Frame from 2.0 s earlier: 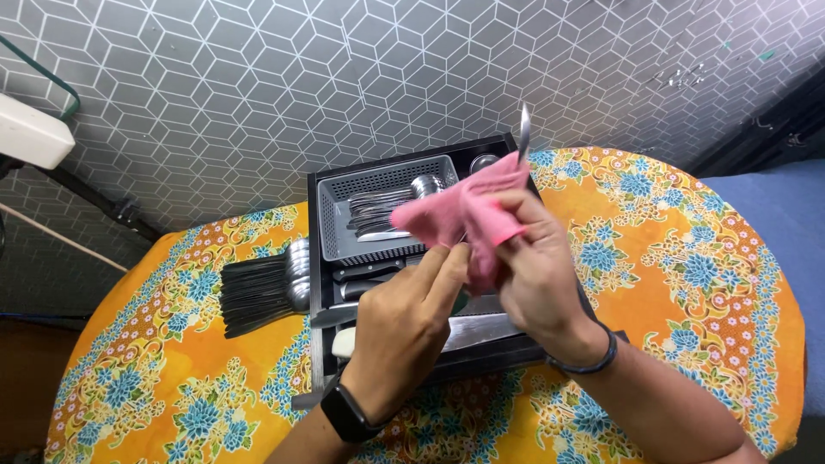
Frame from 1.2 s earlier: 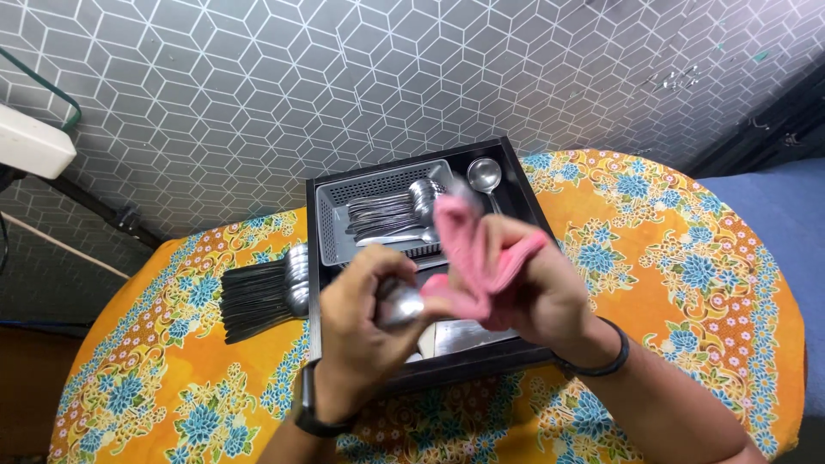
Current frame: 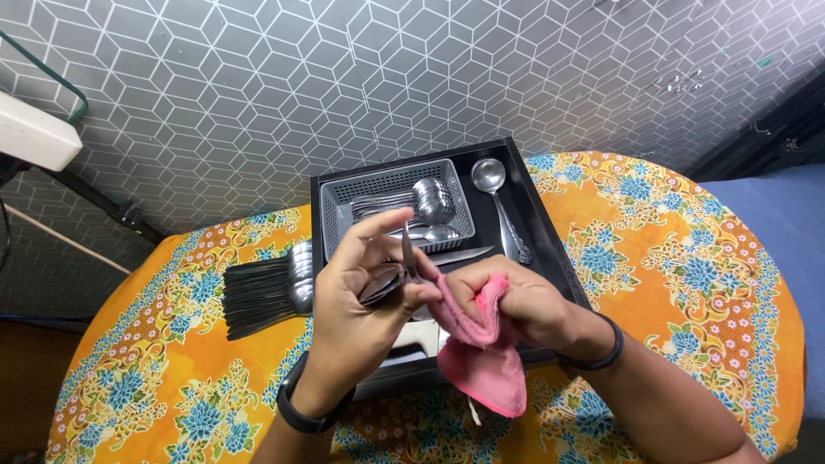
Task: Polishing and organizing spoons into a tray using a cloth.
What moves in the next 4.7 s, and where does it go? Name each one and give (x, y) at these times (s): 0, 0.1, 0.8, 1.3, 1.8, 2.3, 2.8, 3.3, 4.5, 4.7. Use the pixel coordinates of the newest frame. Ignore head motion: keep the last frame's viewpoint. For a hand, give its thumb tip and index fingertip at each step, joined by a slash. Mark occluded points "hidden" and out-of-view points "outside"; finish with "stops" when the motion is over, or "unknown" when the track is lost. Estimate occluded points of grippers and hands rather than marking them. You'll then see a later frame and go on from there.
pink cloth: (477, 335) (469, 332) (451, 295) (474, 310) (607, 159) (568, 185) stops
steel tablespoon: (434, 309) (426, 300) (419, 278) (390, 271) (320, 236) (408, 234) (410, 235) (413, 231) hidden hidden
small bunch of steel spoons: (371, 299) (362, 297) (358, 294) (363, 305) (282, 281) (351, 242) (369, 236) (373, 226) stops
left hand: (438, 284)/(412, 222) (429, 286)/(407, 232) (427, 272)/(391, 246) (420, 271)/(420, 276) (333, 241)/(330, 237) (377, 238)/(390, 237) (411, 245)/(412, 233) (416, 239)/(412, 231) (418, 229)/(412, 224) (416, 230)/(411, 219)
right hand: (481, 319)/(487, 323) (479, 325)/(482, 333) (462, 315)/(465, 321) (474, 308)/(486, 332) (630, 132)/(622, 133) (588, 166)/(580, 165) (581, 166)/(569, 164) (573, 168)/(574, 165) (567, 170)/(571, 160) (567, 170)/(570, 159)

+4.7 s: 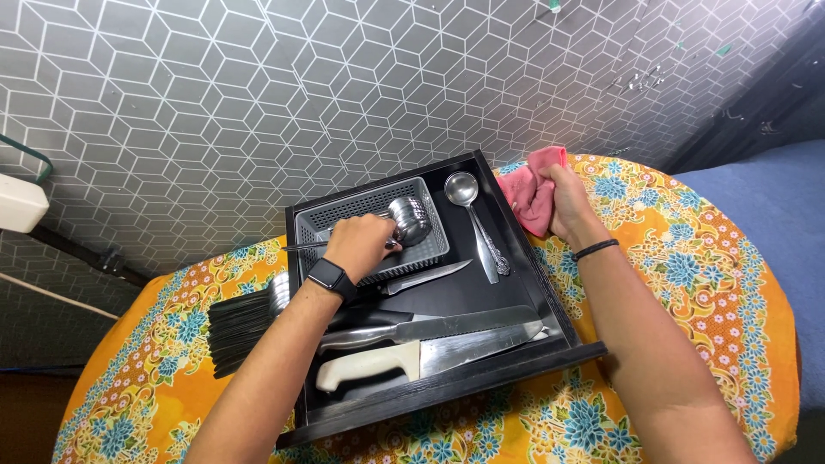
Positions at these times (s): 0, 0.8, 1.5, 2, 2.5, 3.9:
small bunch of steel spoons: (346, 245) (359, 246) (364, 231) (358, 240) (349, 240) (327, 249)
left hand: (392, 249)/(386, 238) (399, 250)/(394, 243) (398, 239)/(401, 226) (391, 242)/(414, 216) (402, 243)/(397, 221) (381, 255)/(368, 242)

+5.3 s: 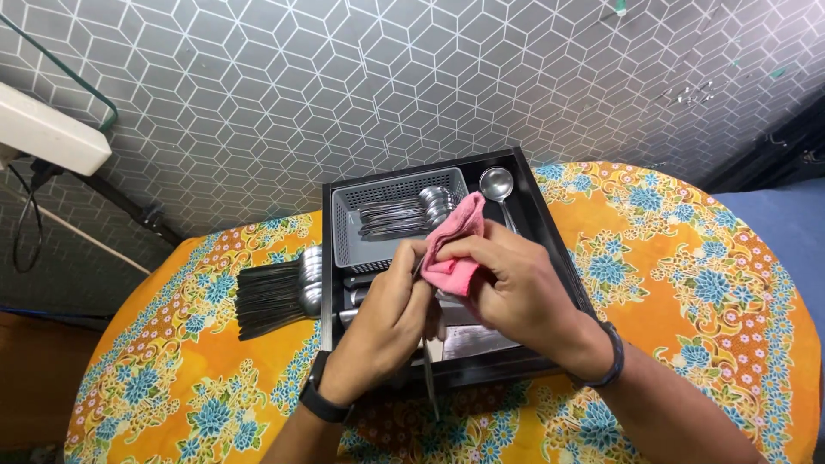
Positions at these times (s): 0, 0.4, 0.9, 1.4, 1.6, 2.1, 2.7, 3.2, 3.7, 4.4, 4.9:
pink cloth: (454, 247) (536, 197) (512, 242) (517, 239) (511, 235) (505, 234) (480, 263) (497, 258) (513, 248) (508, 258) (518, 257)
steel tablespoon: (427, 322) (475, 251) (446, 290) (448, 287) (445, 281) (453, 279) (449, 301) (466, 295) (467, 300) (456, 293) (468, 309)
small bunch of steel spoons: (402, 309) (317, 291) (370, 310) (384, 331) (383, 331) (398, 327) (411, 337) (411, 344) (413, 348) (394, 341) (405, 352)
left hand: (425, 278)/(445, 267) (329, 245)/(346, 240) (406, 268)/(430, 265) (438, 281)/(448, 311) (437, 283)/(448, 299) (454, 292)/(445, 290) (455, 299)/(452, 293) (463, 303)/(454, 310) (463, 308)/(460, 310) (449, 304)/(447, 303) (463, 318)/(457, 318)
right hand: (453, 268)/(436, 257) (531, 196)/(539, 189) (495, 262)/(501, 251) (528, 248)/(521, 253) (510, 262)/(528, 257) (505, 235)/(494, 224) (479, 282)/(475, 270) (513, 262)/(513, 270) (515, 230)/(535, 250) (505, 272)/(524, 250) (492, 255)/(512, 253)

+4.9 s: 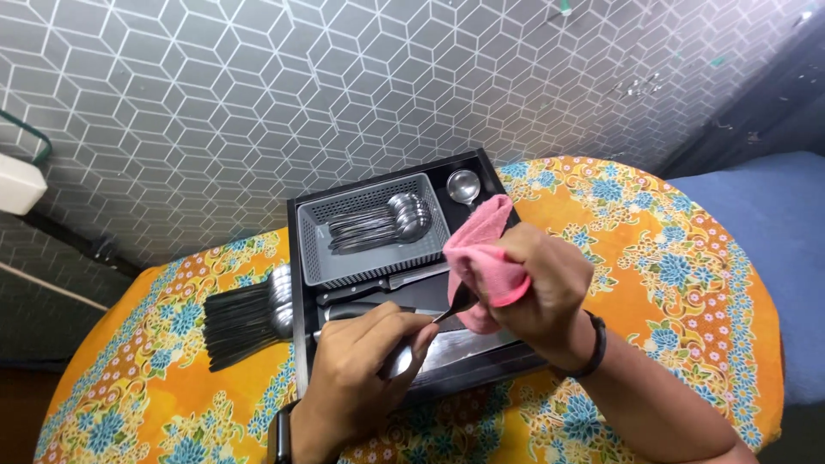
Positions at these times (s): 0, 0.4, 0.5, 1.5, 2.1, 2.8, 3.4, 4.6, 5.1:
pink cloth: (483, 262) (485, 248) (477, 260) (449, 282) (485, 248) (462, 272) (483, 249) (435, 253) (510, 192)
steel tablespoon: (438, 318) (442, 314) (438, 314) (420, 318) (441, 309) (437, 321) (443, 313) (417, 283) (406, 279)
small bunch of steel spoons: (378, 370) (380, 367) (377, 364) (374, 357) (371, 367) (380, 369) (374, 370) (361, 339) (353, 339)
left hand: (434, 328)/(429, 329) (435, 325)/(429, 330) (432, 325)/(429, 330) (426, 320)/(425, 316) (441, 326)/(435, 321) (441, 324)/(441, 316) (441, 327)/(437, 322) (416, 296)/(413, 295) (398, 296)/(404, 295)
right hand: (458, 262)/(478, 258) (473, 261)/(501, 261) (461, 321)/(499, 282) (448, 313)/(455, 304) (475, 229)/(502, 242) (470, 299)/(474, 299) (490, 233)/(503, 249) (462, 258)/(464, 248) (559, 168)/(529, 136)

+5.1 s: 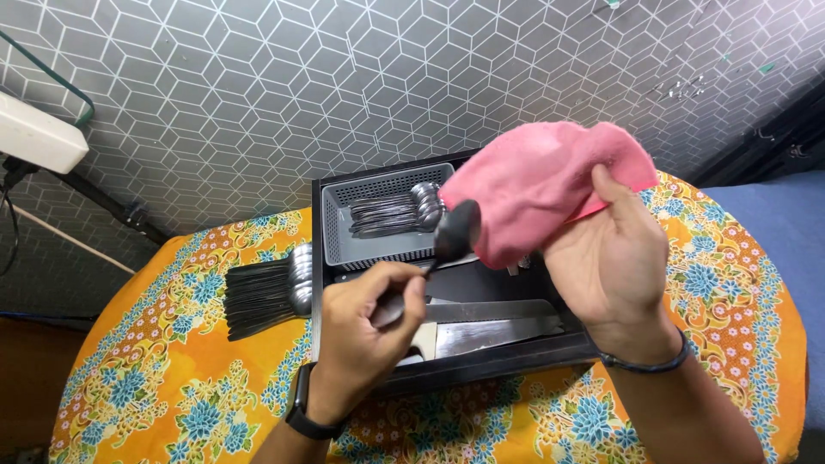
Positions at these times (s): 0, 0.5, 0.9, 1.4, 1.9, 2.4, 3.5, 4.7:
pink cloth: (541, 187) (461, 236) (525, 186) (470, 240) (460, 260) (452, 249) (500, 205) (477, 212)
steel tablespoon: (429, 268) (433, 281) (421, 265) (444, 278) (430, 283) (436, 262) (480, 263) (474, 233)
small bunch of steel spoons: (374, 324) (390, 331) (381, 325) (396, 336) (372, 323) (387, 321) (397, 349) (363, 315)
left hand: (420, 285)/(427, 284) (437, 292)/(430, 290) (421, 280)/(414, 281) (446, 292)/(443, 283) (424, 295)/(418, 302) (442, 280)/(431, 296) (454, 315)/(465, 281) (437, 274)/(445, 240)
right hand: (595, 166)/(566, 131) (465, 263)/(465, 246) (534, 209)/(540, 200) (459, 262)/(459, 244) (448, 291)/(440, 280) (452, 267)/(436, 246) (505, 202)/(495, 175) (487, 218)/(473, 195)

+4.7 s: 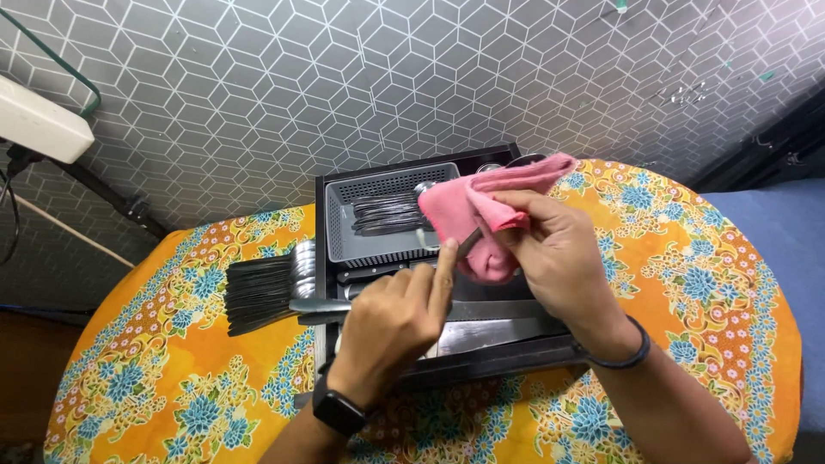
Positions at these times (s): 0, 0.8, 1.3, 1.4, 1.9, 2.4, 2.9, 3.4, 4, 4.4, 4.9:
pink cloth: (483, 210) (512, 194) (507, 199) (506, 198) (492, 236) (498, 226) (483, 230) (491, 231) (490, 338) (499, 338) (451, 298)
steel tablespoon: (480, 231) (503, 209) (488, 235) (485, 234) (491, 243) (487, 258) (482, 247) (486, 244) (467, 340) (477, 346) (444, 300)
small bunch of steel spoons: (367, 309) (375, 267) (376, 318) (369, 318) (413, 340) (409, 341) (410, 336) (411, 336) (370, 320) (371, 322) (376, 330)
left hand: (442, 271)/(451, 237) (442, 250)/(476, 214) (429, 286)/(449, 255) (417, 288)/(442, 255) (445, 321)/(471, 289) (452, 320)/(474, 279) (459, 314)/(469, 292) (459, 313)/(473, 284) (396, 290)/(437, 267) (421, 304)/(438, 284) (422, 296)/(415, 289)
right hand: (494, 217)/(479, 194) (522, 183)/(516, 172) (527, 211)/(506, 202) (523, 215)/(512, 204) (531, 262)/(495, 241) (521, 224)/(511, 209) (501, 237)/(493, 229) (499, 243)/(503, 238) (512, 307)/(497, 338) (511, 305)/(510, 338) (455, 314)/(455, 322)

